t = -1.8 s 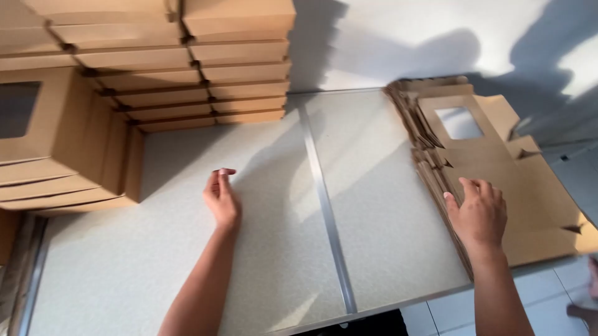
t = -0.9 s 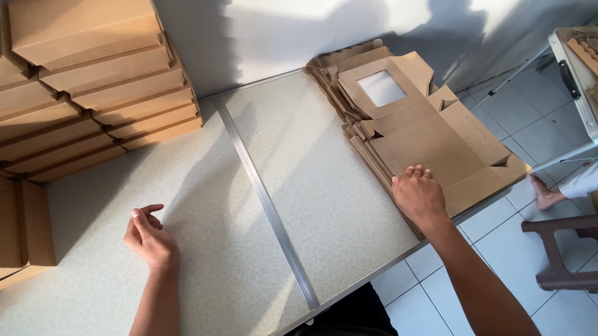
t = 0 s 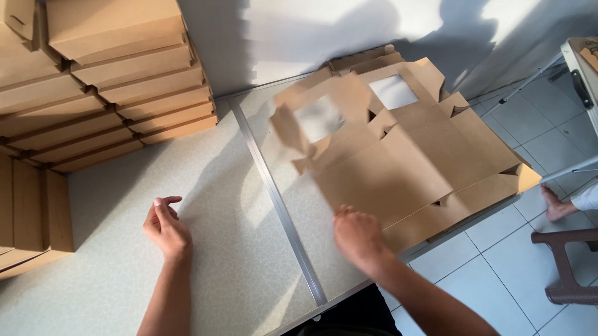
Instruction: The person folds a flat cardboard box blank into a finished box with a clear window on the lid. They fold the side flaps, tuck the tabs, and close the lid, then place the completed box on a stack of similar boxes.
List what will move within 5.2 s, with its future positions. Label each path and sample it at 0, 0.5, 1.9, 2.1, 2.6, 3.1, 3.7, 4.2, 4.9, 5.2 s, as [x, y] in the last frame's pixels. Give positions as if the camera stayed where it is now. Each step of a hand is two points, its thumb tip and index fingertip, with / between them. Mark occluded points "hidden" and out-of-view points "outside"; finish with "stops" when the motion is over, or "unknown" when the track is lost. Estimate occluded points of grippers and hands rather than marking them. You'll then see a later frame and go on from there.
flat brown cardboard box blank with clear window: [358, 166] [274, 218] [257, 223] [259, 224] [263, 221] [261, 221] [260, 222] [256, 219] [257, 212] [256, 212]
left hand: [156, 199]/[179, 199] [245, 222]/[240, 197] [242, 222]/[226, 209] [243, 197]/[224, 183] [226, 158]/[211, 149] [221, 159]/[212, 146] [235, 166]/[213, 148] [230, 158]/[210, 140] stops
right hand: [338, 220]/[347, 211] [245, 289]/[265, 280] [253, 161]/[251, 152] [247, 161]/[251, 146] [257, 157]/[253, 146] [258, 160]/[251, 146] [253, 160]/[244, 142] [246, 157]/[239, 145] [228, 137]/[230, 140] [217, 136]/[220, 140]

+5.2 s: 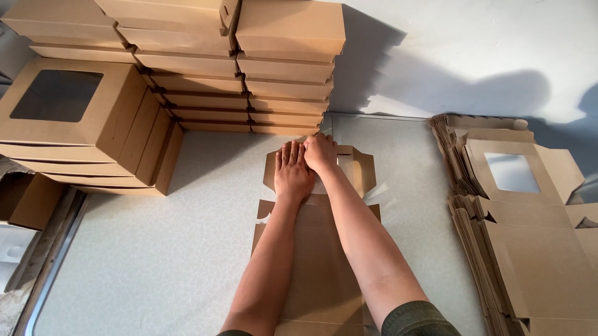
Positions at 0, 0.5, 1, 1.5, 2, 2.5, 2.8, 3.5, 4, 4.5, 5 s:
left hand: [309, 170]/[302, 147] [306, 166]/[300, 146] [311, 162]/[300, 146] [315, 163]/[301, 145] [314, 163]/[300, 144] [315, 163]/[299, 143] [313, 161]/[296, 142] [348, 176]/[326, 145] [348, 178]/[339, 146] [357, 183]/[340, 155] [349, 182]/[339, 155]
right hand: [306, 143]/[307, 148] [304, 146]/[320, 142] [312, 142]/[340, 137] [332, 142]/[363, 137] [355, 150]/[369, 150] [362, 174]/[365, 167] [352, 182]/[353, 179] [349, 190]/[351, 179] [353, 187]/[348, 162] [351, 180]/[349, 159] [352, 184]/[346, 168]

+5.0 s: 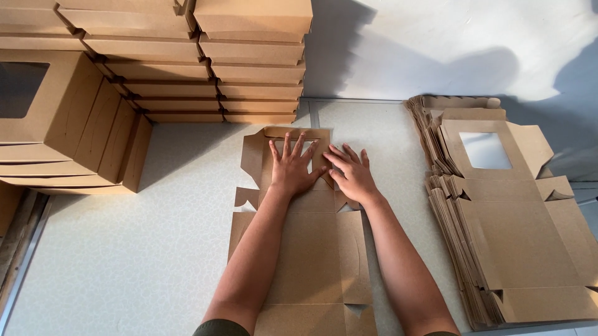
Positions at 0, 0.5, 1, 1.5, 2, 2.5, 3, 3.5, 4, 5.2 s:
left hand: [327, 169]/[316, 143] [321, 165]/[313, 141] [321, 166]/[313, 141] [321, 167]/[313, 142] [322, 167]/[312, 142] [321, 164]/[312, 141] [321, 162]/[313, 138] [318, 162]/[312, 139] [318, 161]/[311, 139] [323, 190]/[323, 169]
right hand: [331, 171]/[324, 155] [330, 171]/[336, 148] [328, 154]/[335, 144] [328, 136]/[337, 129] [325, 128]/[339, 122] [324, 131]/[343, 127] [341, 171]/[341, 172] [323, 194]/[321, 184] [322, 194]/[320, 184] [331, 201]/[333, 184]

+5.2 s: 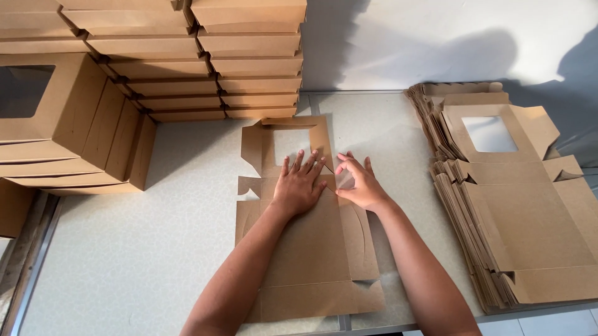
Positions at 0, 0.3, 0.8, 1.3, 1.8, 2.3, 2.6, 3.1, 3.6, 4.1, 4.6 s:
left hand: [327, 181]/[325, 160] [327, 181]/[325, 160] [326, 181]/[325, 160] [326, 179]/[325, 160] [326, 180]/[325, 160] [321, 174]/[324, 158] [327, 186]/[325, 160] [338, 196]/[331, 165] stops
right hand: [335, 192]/[337, 175] [336, 188]/[342, 178] [337, 175]/[345, 175] [338, 177]/[344, 177] [350, 177]/[352, 191] [333, 216]/[334, 215] [334, 215]/[339, 215] [343, 239]/[357, 241] [344, 234]/[351, 238] [343, 208]/[345, 215] [341, 196]/[344, 201]

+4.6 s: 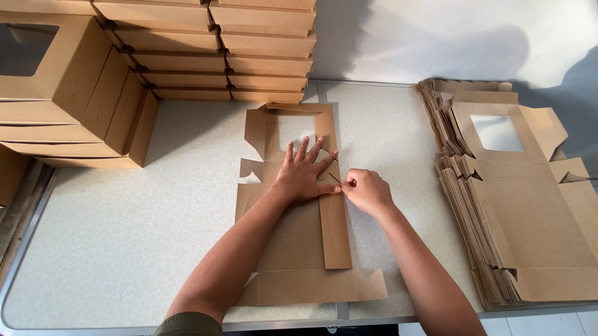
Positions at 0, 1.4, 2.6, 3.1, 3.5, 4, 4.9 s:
right hand: [345, 185]/[348, 191] [351, 261]/[360, 258] [356, 266]/[359, 262] [351, 292]/[342, 277] [348, 295]/[354, 288] [359, 290]/[362, 293] [352, 266]/[357, 269]

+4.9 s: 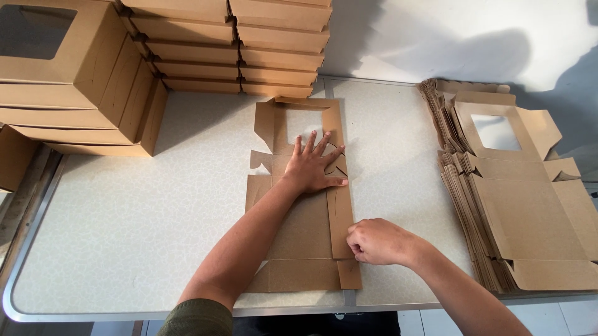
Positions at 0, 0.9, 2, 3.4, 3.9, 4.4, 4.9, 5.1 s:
left hand: [349, 182]/[343, 148] [345, 180]/[333, 142] [272, 128]/[263, 108] [278, 134]/[284, 123] [273, 133]/[267, 135] [271, 127]/[270, 124] [269, 116]/[272, 106] [269, 115]/[274, 103]
right hand: [358, 255]/[363, 258] [320, 127]/[324, 120] [310, 126]/[316, 105] [290, 122]/[305, 107] stops

